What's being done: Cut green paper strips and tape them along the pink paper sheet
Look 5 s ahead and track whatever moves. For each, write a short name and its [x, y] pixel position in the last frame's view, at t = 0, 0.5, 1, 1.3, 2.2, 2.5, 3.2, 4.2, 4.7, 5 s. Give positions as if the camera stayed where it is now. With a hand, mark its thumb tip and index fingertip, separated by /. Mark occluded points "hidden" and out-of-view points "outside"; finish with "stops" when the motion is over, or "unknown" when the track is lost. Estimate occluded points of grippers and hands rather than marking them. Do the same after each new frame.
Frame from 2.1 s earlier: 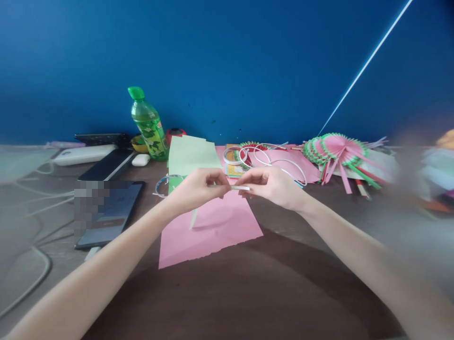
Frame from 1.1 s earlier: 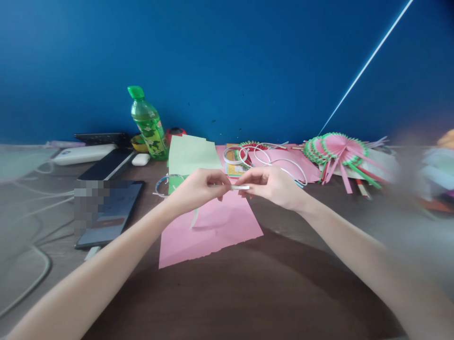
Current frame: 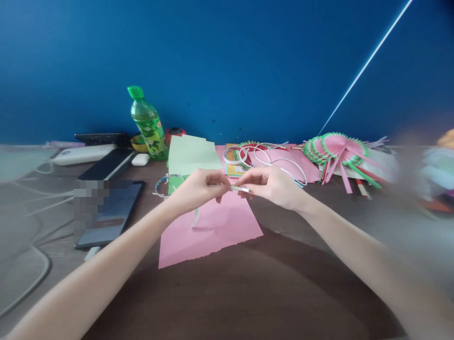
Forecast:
pale green paper strip: [199, 210] [199, 210] [199, 209] [199, 209] [200, 211] [196, 208] [228, 199] [221, 204] [245, 195] [245, 196]
pink paper sheet with green edge: [209, 225] [209, 225] [209, 225] [209, 225] [209, 225] [209, 225] [225, 221] [231, 217] stops
left hand: [229, 188]/[231, 193] [227, 189]/[230, 193] [222, 190]/[226, 193] [223, 189]/[226, 193] [229, 193]/[232, 198] [229, 188]/[229, 194] [209, 201]/[203, 208] [220, 180]/[222, 190] [244, 197]/[240, 206] [246, 198]/[241, 206]
right hand: [241, 187]/[235, 188] [242, 187]/[234, 187] [242, 182]/[236, 187] [241, 188]/[238, 186] [238, 194]/[240, 200] [243, 189]/[245, 197] [257, 200]/[259, 208] [261, 198]/[261, 208] [252, 197]/[248, 204] [250, 199]/[247, 206]

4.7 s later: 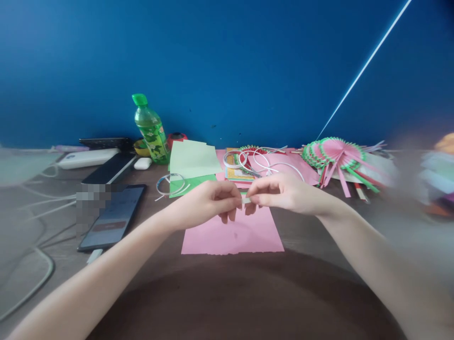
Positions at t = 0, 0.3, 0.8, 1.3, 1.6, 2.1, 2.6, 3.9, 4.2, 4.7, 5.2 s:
pale green paper strip: [244, 199] [244, 200] [215, 212] [241, 196] [240, 196] [242, 202] [243, 202] [242, 203] [223, 197] stops
left hand: [242, 202]/[240, 211] [245, 202]/[240, 210] [239, 200]/[237, 214] [239, 200]/[239, 209] [235, 193]/[234, 209] [240, 200]/[235, 211] [236, 202]/[234, 211] [237, 202]/[236, 207] [238, 201]/[240, 208] [243, 198]/[242, 209] [237, 201]/[241, 207]
right hand: [250, 202]/[247, 208] [248, 203]/[246, 210] [253, 195]/[258, 205] [248, 197]/[249, 204] [248, 196]/[246, 204] [247, 202]/[240, 210] [246, 204]/[242, 213] [248, 206]/[245, 215] [245, 203]/[247, 211] [246, 198]/[243, 210] [245, 201]/[243, 211]

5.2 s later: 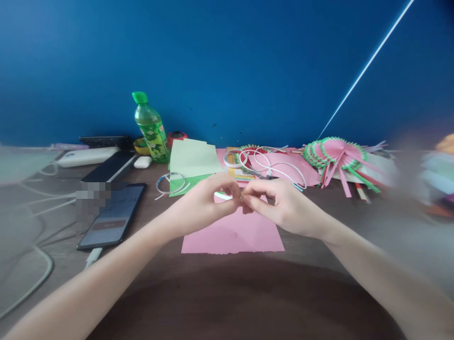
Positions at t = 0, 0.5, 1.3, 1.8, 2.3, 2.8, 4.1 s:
pale green paper strip: [223, 196] [224, 195] [222, 198] [220, 197] [223, 200] [219, 204] [240, 201]
right hand: [245, 200]/[244, 210] [244, 200]/[241, 210] [244, 201]/[241, 213] [244, 202]/[240, 213] [243, 202]/[241, 213] [244, 204]/[239, 213] [245, 208]/[247, 220]

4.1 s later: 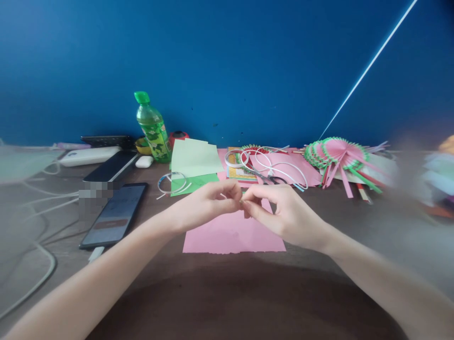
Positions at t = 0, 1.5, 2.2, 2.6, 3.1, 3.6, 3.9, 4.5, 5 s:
pale green paper strip: [243, 200] [241, 199] [222, 194] [233, 185] [240, 172] [268, 176] [271, 180] [264, 187] [251, 188]
white tape backing strip: hidden hidden hidden [224, 179] [189, 162] [152, 144] [150, 170] stops
left hand: [245, 204]/[240, 209] [237, 206]/[237, 210] [234, 202]/[238, 208] [211, 180]/[212, 185] [171, 164]/[168, 169] [177, 159]/[177, 164] [240, 194]/[255, 201] [228, 221]/[238, 222] [222, 197]/[224, 205]
right hand: [248, 207]/[249, 220] [246, 206]/[246, 218] [248, 205]/[247, 216] [263, 183]/[261, 190] [284, 159]/[291, 168] [310, 145]/[314, 166] [317, 144]/[320, 165] [311, 139]/[314, 156] [274, 164]/[259, 172]

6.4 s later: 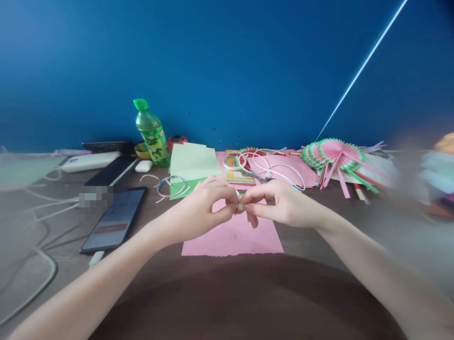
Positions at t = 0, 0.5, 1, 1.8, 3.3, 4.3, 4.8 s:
pale green paper strip: [238, 199] [221, 190] [223, 207] [229, 207] [225, 203] [224, 205] [223, 206]
pink paper sheet with green edge: [231, 222] [231, 222] [231, 222] [231, 229] [231, 234] stops
white tape backing strip: hidden [187, 181] [182, 180] [175, 178] stops
left hand: [233, 207]/[235, 215] [179, 176]/[171, 182] [205, 185]/[207, 188] [204, 203]/[205, 208] [195, 208]/[195, 208] [197, 208]/[195, 210] [195, 208]/[191, 210]
right hand: [247, 210]/[239, 219] [253, 200]/[251, 208] [250, 209]/[244, 216] [255, 205]/[253, 208] [257, 199]/[253, 194] [253, 204]/[256, 205] [252, 204]/[257, 206]

